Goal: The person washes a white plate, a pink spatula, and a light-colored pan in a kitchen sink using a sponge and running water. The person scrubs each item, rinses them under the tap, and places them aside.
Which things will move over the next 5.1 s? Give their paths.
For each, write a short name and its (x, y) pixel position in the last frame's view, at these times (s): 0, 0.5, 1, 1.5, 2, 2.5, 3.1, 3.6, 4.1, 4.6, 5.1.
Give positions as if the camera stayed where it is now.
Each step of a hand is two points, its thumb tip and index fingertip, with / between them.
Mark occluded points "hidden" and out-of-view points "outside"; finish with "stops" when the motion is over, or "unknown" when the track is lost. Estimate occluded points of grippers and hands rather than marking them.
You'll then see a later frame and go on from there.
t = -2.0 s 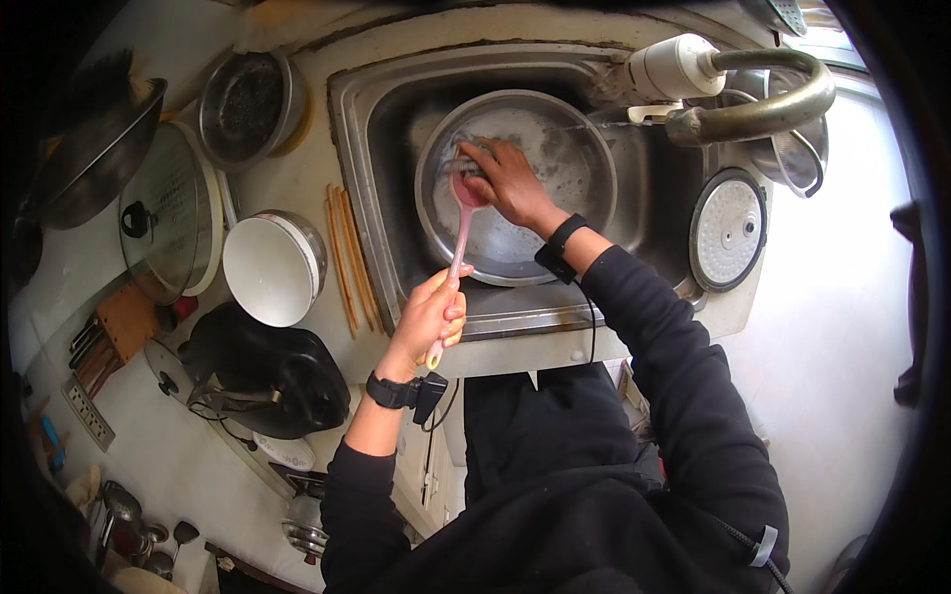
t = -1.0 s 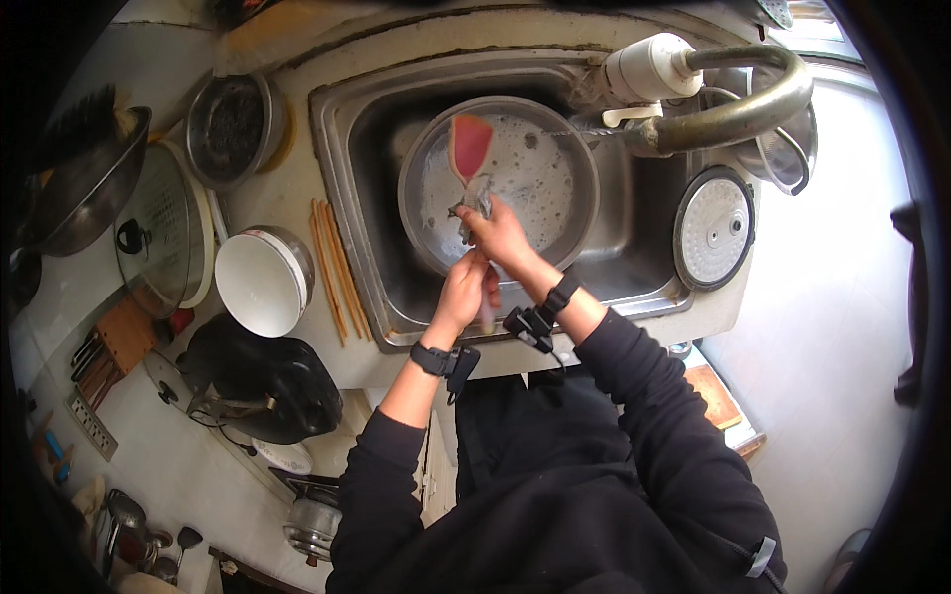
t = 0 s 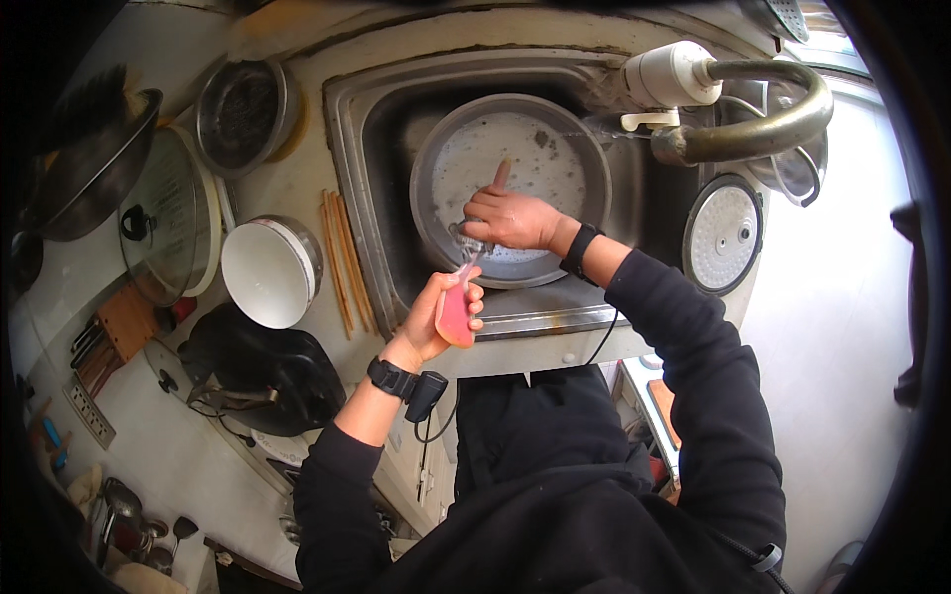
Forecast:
pink spatula: (473, 258) (448, 261) (444, 243) (499, 196) (477, 250) (449, 242) (486, 266) (468, 242) (479, 228) (473, 255) (473, 269)
gray dishcloth: (470, 242) (462, 202) (475, 203) (486, 204) (496, 205) hidden hidden hidden (476, 247) (503, 181) (491, 258)
left hand: (453, 276)/(483, 274) (427, 296)/(454, 291) (452, 292)/(443, 267) (488, 272)/(473, 236) (473, 323)/(462, 274) (456, 314)/(436, 270) (475, 331)/(462, 291) (439, 269)/(470, 250) (454, 253)/(476, 250) (466, 266)/(472, 275) (469, 286)/(466, 282)
right hand: (483, 233)/(475, 227) (480, 197)/(467, 190) (506, 189)/(501, 180) (478, 190)/(474, 199) (518, 152)/(515, 163) (522, 177)/(524, 165) (523, 147)/(531, 153) (512, 190)/(517, 178) (471, 262)/(476, 250) (524, 192)/(517, 179) (478, 261)/(486, 248)

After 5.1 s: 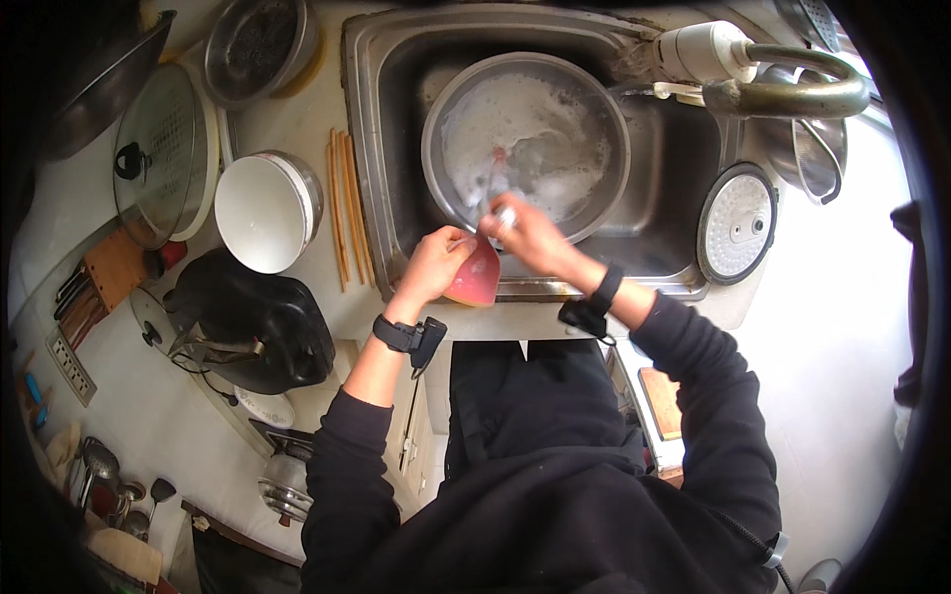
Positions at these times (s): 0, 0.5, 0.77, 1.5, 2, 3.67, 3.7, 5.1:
pink spatula: (481, 226) (469, 250) (405, 227) (355, 220) (340, 233) stops
gray dishcloth: (501, 217) (506, 161) (529, 174) (548, 166) (580, 124) hidden hidden hidden
left hand: (475, 244)/(471, 240) (450, 294)/(445, 283) (398, 298)/(390, 288) (358, 272)/(351, 263) (497, 303)/(499, 303) (614, 319)/(596, 296) (613, 317)/(597, 295) (670, 344)/(684, 341)
right hand: (487, 219)/(496, 207) (506, 154)/(515, 140) (534, 156)/(522, 155) (538, 159)/(533, 146) (567, 101)/(564, 123) (540, 163)/(542, 159) (538, 161)/(539, 158) (539, 210)/(544, 195)

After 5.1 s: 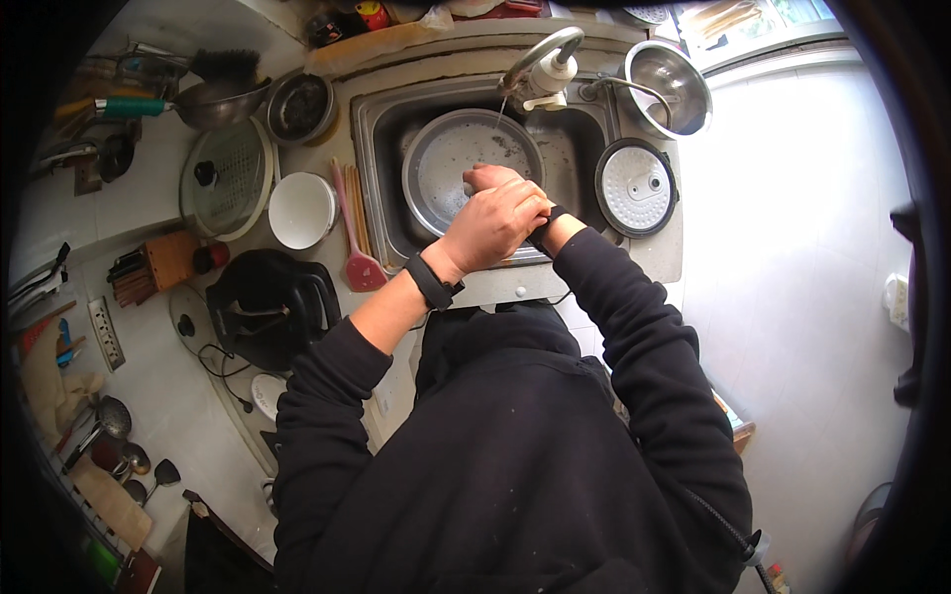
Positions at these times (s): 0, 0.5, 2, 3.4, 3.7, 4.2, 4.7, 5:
gray dishcloth: hidden hidden (498, 150) (515, 213) (631, 236) (645, 242) stops
left hand: (539, 222)/(542, 213) (535, 263)/(535, 252) (529, 243)/(532, 251) (418, 278)/(424, 274) (447, 267)/(451, 264) (469, 257)/(470, 252) (446, 264)/(446, 258) (423, 273)/(425, 267)
right hand: (473, 197)/(475, 189) (495, 189)/(494, 181) (484, 137)/(485, 130) (512, 222)/(520, 199) (619, 235)/(637, 222) (633, 239)/(658, 229) (531, 128)/(529, 127) (528, 101)/(522, 107)

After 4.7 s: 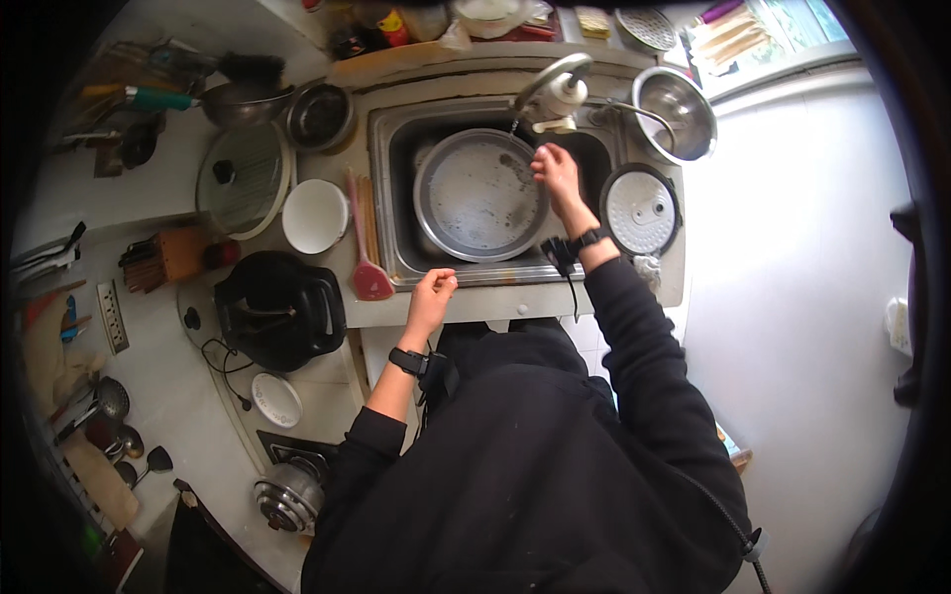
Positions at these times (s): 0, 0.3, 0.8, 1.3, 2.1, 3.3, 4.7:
tan frying pan with metal handle: hidden hidden hidden (333, 549) (333, 549) (331, 555) (436, 451)
left hand: (451, 278)/(452, 272) (429, 285)/(431, 280) (431, 272)/(431, 267) (429, 304)/(426, 297) (448, 529)/(445, 524) (375, 559)/(380, 559) (466, 517)/(468, 517)
right hand: (541, 150)/(539, 149) (539, 123)/(533, 129) (543, 189)/(547, 188) (469, 250)/(467, 243) (425, 510)/(425, 506) (385, 546)/(386, 541) (447, 501)/(449, 497)

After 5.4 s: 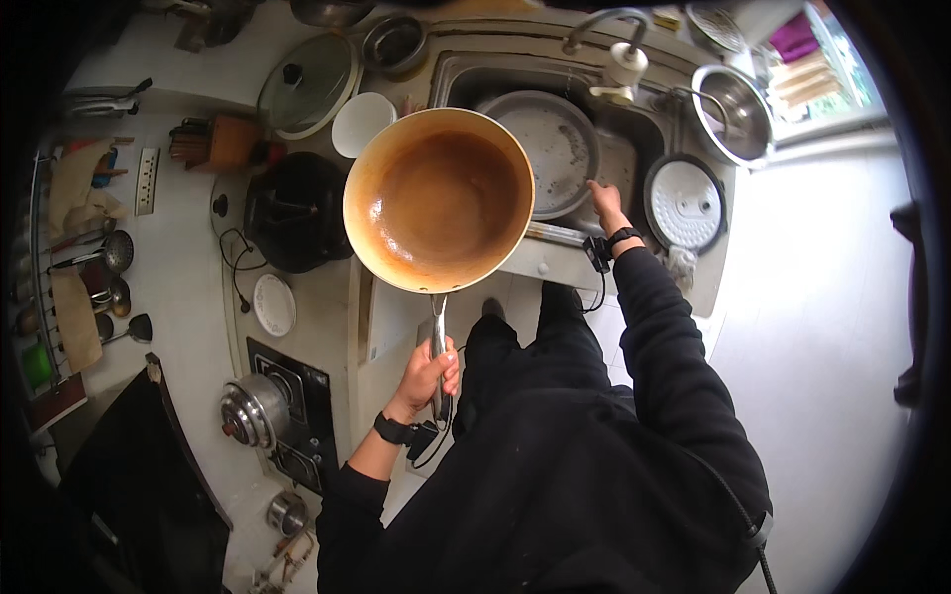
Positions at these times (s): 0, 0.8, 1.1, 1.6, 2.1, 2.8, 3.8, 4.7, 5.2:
large round metal basin: (541, 154) (534, 153) (531, 153) (539, 196) (562, 237) (578, 246) (589, 257) (609, 269) (594, 247)
tan frying pan with metal handle: (438, 200) (385, 156) (350, 153) (342, 144) (403, 122) (480, 130) (505, 135) (520, 142) (523, 144)
left hand: (453, 353)/(448, 355) (431, 322)/(429, 325) (390, 322)/(391, 326) (362, 297)/(364, 297) (389, 253)/(387, 253) (427, 220)/(417, 223) (450, 216)/(441, 218) (528, 227)/(519, 236) (524, 231)/(523, 228)
right hand: (587, 180)/(600, 186) (585, 196)/(585, 199) (593, 200)/(592, 201) (614, 252)/(613, 255) (621, 304)/(619, 304) (625, 321)/(622, 321) (630, 335)/(627, 337) (655, 356)/(651, 358) (656, 334)/(652, 332)

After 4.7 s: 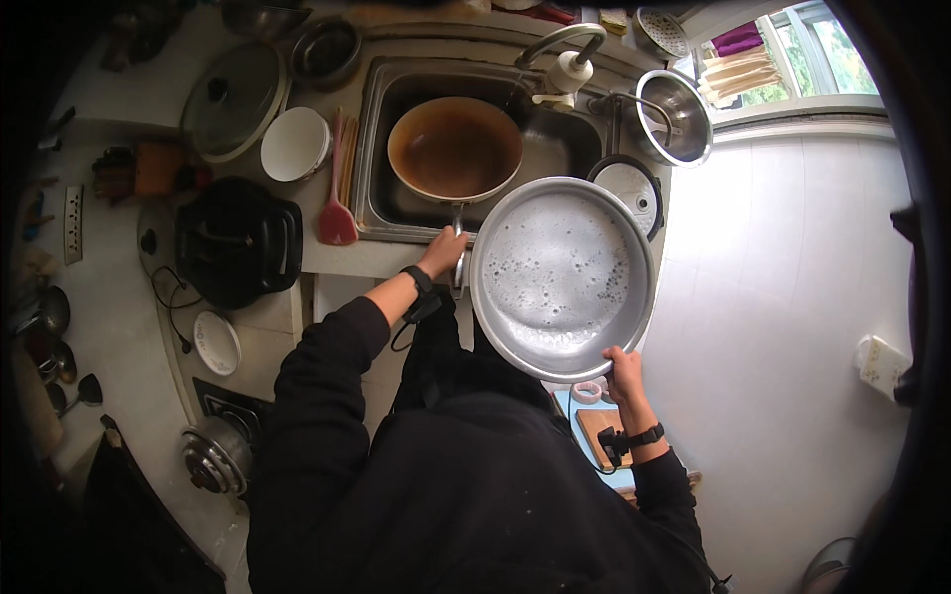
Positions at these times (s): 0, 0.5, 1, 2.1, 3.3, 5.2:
large round metal basin: (562, 279) (552, 260) (526, 241) (419, 215) (398, 222) (311, 532)
tan frying pan with metal handle: (455, 150) (457, 151) (477, 143) stops
left hand: (467, 236)/(458, 245) (465, 240)/(462, 236) (461, 275)/(466, 259) (342, 250)/(344, 235) (323, 253)/(322, 236) (350, 555)/(343, 551)
right hand: (606, 349)/(603, 350) (606, 329)/(602, 327) (592, 296)/(589, 302) (485, 259)/(479, 263) (468, 260)/(461, 264) (312, 504)/(318, 495)

